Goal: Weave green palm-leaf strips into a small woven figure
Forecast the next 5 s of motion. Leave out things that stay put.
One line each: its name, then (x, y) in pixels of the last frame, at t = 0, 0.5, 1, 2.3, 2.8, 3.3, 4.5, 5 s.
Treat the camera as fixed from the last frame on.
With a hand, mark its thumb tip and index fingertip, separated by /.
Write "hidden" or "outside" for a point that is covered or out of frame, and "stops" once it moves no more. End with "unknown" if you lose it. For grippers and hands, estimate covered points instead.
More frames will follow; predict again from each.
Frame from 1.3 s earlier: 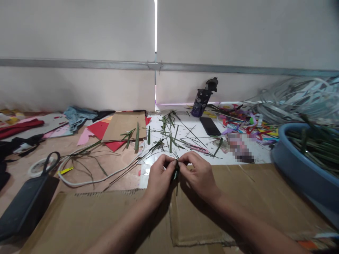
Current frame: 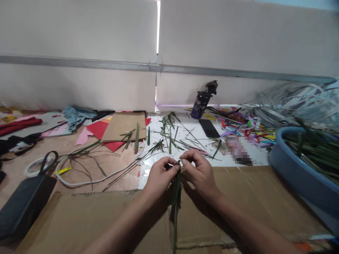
green woven palm-leaf figure: (178, 176) (178, 177) (176, 176) (172, 172) (177, 177) (181, 176) stops
left hand: (181, 165)/(180, 168) (180, 169)/(179, 169) (179, 168)/(178, 167) (173, 162)/(168, 161) (179, 167)/(174, 166) (179, 170)/(173, 161) (187, 178)/(178, 157) (176, 163)/(179, 156)
right hand: (184, 160)/(183, 161) (185, 158)/(185, 159) (185, 157)/(185, 157) (186, 170)/(181, 161) (188, 166)/(185, 166) (190, 165)/(189, 164) stops

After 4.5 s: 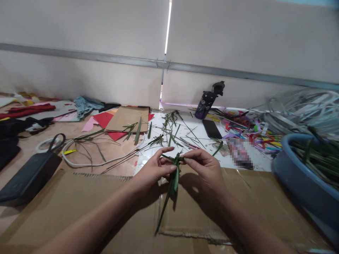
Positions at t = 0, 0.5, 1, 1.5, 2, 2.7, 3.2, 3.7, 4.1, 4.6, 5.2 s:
green woven palm-leaf figure: (175, 169) (175, 168) (180, 163) (178, 163) (178, 163) (174, 166) (176, 165) (174, 163) (176, 165) (177, 162) (178, 168)
left hand: (180, 169)/(174, 150) (171, 155)/(175, 149) (182, 164)/(183, 161) (179, 160)/(181, 163) (175, 164)/(177, 163) (182, 161)/(179, 162) (178, 162)/(176, 163) (175, 162)/(171, 164) (179, 162)/(173, 165) (182, 159)/(174, 162) (177, 163)/(176, 164)
right hand: (184, 159)/(185, 158) (184, 158)/(183, 157) (183, 160)/(182, 160) (188, 153)/(189, 149) (185, 156)/(186, 159) (181, 168)/(174, 170) (181, 169)/(177, 170) (184, 161)/(184, 165) (182, 160)/(187, 165) (173, 167)/(178, 171) (183, 162)/(180, 166)

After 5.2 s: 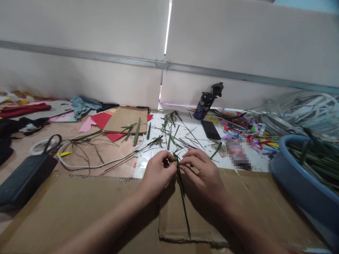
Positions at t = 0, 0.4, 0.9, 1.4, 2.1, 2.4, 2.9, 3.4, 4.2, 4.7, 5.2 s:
left hand: (176, 165)/(175, 165) (173, 164)/(178, 166) (177, 160)/(180, 164) (178, 162)/(181, 164) (186, 164)/(181, 166) (187, 164)/(180, 165) (187, 164)/(179, 165) (186, 164)/(179, 166) (182, 161)/(177, 164) stops
right hand: (183, 163)/(179, 168) (185, 164)/(180, 167) (183, 163)/(181, 164) (186, 161)/(185, 164) (185, 163)/(187, 160) (185, 162)/(187, 166) (184, 163)/(186, 166) (183, 163)/(185, 163) (185, 163)/(182, 166) (184, 162)/(181, 165) (183, 164)/(179, 166)

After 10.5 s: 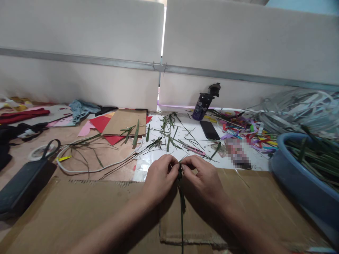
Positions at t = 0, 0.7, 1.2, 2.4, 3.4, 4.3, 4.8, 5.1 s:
left hand: (175, 164)/(177, 171) (175, 165)/(177, 170) (176, 167)/(176, 170) (177, 167)/(177, 170) (179, 163)/(176, 167) (181, 169)/(177, 164) (184, 171)/(182, 169) (181, 170)/(180, 171)
right hand: (184, 165)/(181, 170) (185, 165)/(181, 169) (182, 165)/(179, 169) (180, 166)/(183, 171) (183, 164)/(179, 167) (180, 166)/(181, 168) (181, 162)/(186, 161) (185, 159)/(188, 157)

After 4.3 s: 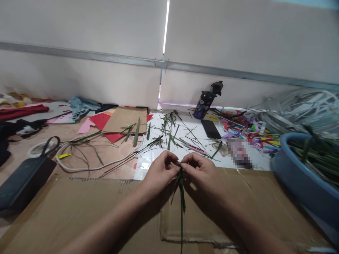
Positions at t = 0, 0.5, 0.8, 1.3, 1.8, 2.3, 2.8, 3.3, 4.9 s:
green woven palm-leaf figure: (180, 176) (185, 178) (181, 178) (178, 174) (175, 171) (174, 171) (175, 170) (175, 170) hidden
left hand: (182, 168)/(178, 162) (185, 170)/(183, 167) (182, 168)/(181, 170) (174, 168)/(176, 171) (173, 171)/(173, 175) stops
right hand: (181, 164)/(182, 167) (183, 161)/(187, 160) (186, 158)/(189, 156) (189, 152)/(189, 155) (202, 128)/(212, 127) (203, 128)/(213, 125) (202, 128)/(213, 125) (209, 126)/(214, 125) (222, 125)/(217, 121)

